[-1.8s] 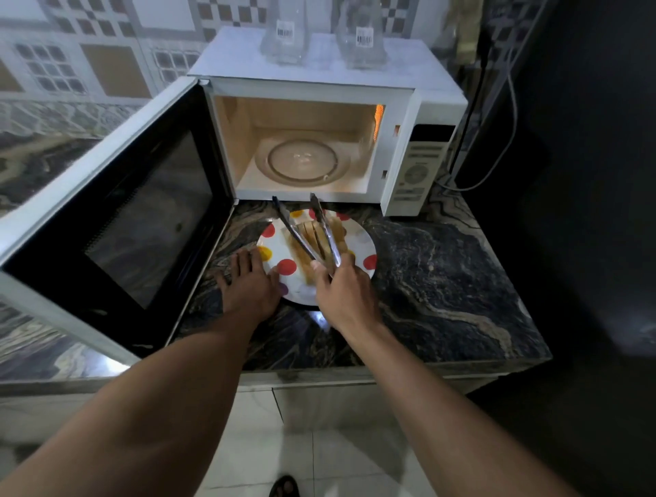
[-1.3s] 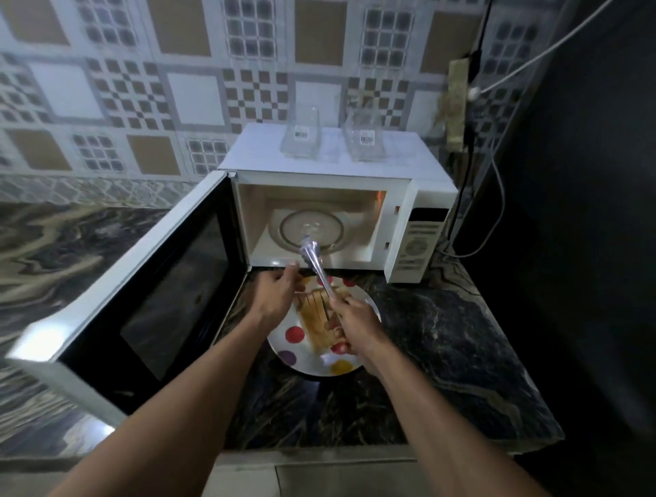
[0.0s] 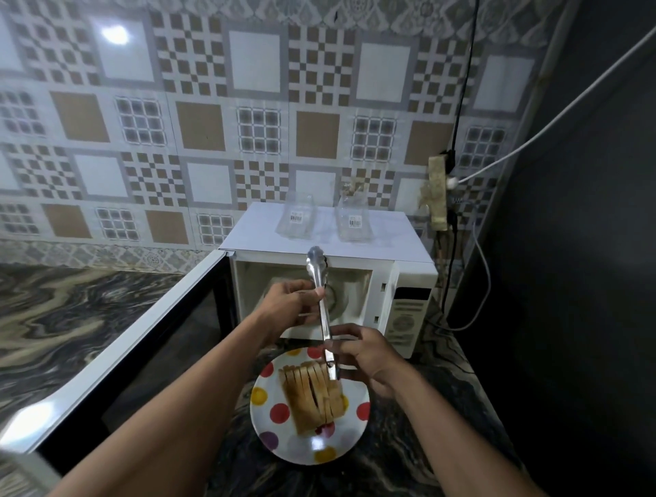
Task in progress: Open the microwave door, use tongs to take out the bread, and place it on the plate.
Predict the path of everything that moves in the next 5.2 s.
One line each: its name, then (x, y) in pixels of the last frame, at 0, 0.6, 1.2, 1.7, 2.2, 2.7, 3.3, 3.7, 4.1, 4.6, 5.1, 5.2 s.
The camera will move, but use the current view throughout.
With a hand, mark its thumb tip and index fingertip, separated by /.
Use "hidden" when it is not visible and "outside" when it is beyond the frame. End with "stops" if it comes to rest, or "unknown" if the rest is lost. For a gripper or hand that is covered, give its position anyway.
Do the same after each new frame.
metal tongs: (324, 313) (321, 296) (328, 313) (320, 321) (302, 351) (273, 386) (270, 418) (280, 416) (278, 416) (278, 416) (272, 408) (273, 405)
left hand: (324, 291)/(326, 295) (317, 276)/(319, 279) (327, 290)/(327, 295) (317, 300)/(323, 301) (302, 343)/(304, 330) (286, 365)/(281, 362) (281, 404)/(272, 402) (288, 399)/(279, 394) (257, 392)/(257, 385) (263, 409)/(258, 392) (258, 398)/(256, 385) (259, 396)/(259, 383)
right hand: (323, 347)/(323, 334) (322, 322)/(326, 332) (328, 307)/(328, 317) (316, 325)/(321, 301) (336, 348)/(336, 343) (347, 382)/(354, 354) (352, 406)/(354, 367) (354, 413)/(361, 374) (354, 399)/(357, 380) (350, 403)/(354, 389) (353, 398)/(358, 375) (353, 392)/(359, 370)

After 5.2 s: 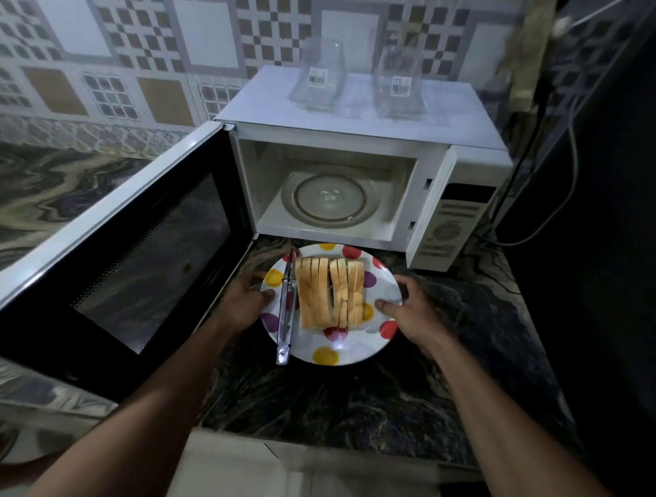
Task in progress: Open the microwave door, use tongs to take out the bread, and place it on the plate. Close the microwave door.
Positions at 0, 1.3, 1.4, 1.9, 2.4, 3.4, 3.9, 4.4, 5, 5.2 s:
metal tongs: (286, 306) (240, 316) (231, 328) (161, 439) outside outside outside outside (53, 291) (63, 289)
polka-dot plate with sliced bread: (330, 302) (250, 408) (218, 458) hidden hidden hidden hidden outside outside outside
left hand: (271, 296)/(272, 284) (222, 308)/(235, 274) (211, 323)/(226, 280) (118, 461)/(139, 389) outside outside outside outside (12, 273)/(19, 258) (25, 272)/(33, 256)
right hand: (376, 303)/(385, 280) (361, 340)/(374, 288) (354, 359)/(368, 303) outside/(362, 394) outside outside outside outside/(13, 278) (89, 291)/(117, 272) (93, 289)/(121, 271)

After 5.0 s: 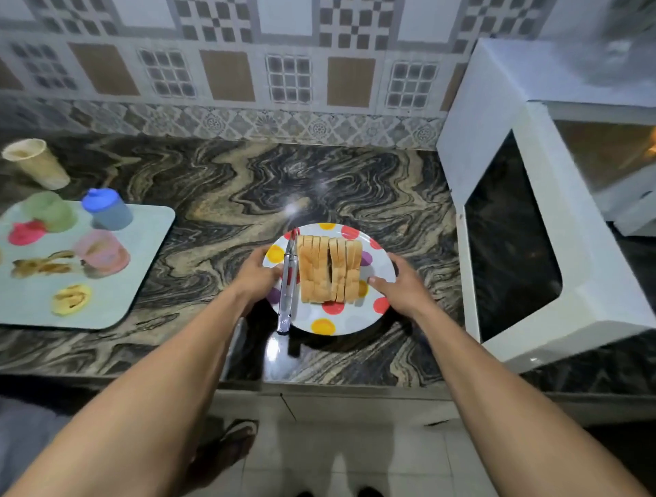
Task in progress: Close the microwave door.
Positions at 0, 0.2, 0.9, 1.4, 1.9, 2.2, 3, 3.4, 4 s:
polka-dot plate with sliced bread: (329, 279) (328, 276) (329, 278) outside stops
white microwave door with dark window: (528, 241) (528, 241) (528, 241) (528, 241) (516, 256) (543, 257) (606, 211) (603, 188) (595, 176)
left hand: (283, 268)/(281, 252) (285, 266)/(282, 250) (283, 266)/(277, 248) (336, 196)/(338, 185) (564, 155)/(556, 146) (626, 170)/(608, 154) outside outside outside
right hand: (370, 279)/(379, 259) (368, 277)/(378, 258) (389, 279)/(395, 285) (431, 247)/(439, 230) (556, 252)/(654, 190) (628, 271)/outside outside outside outside

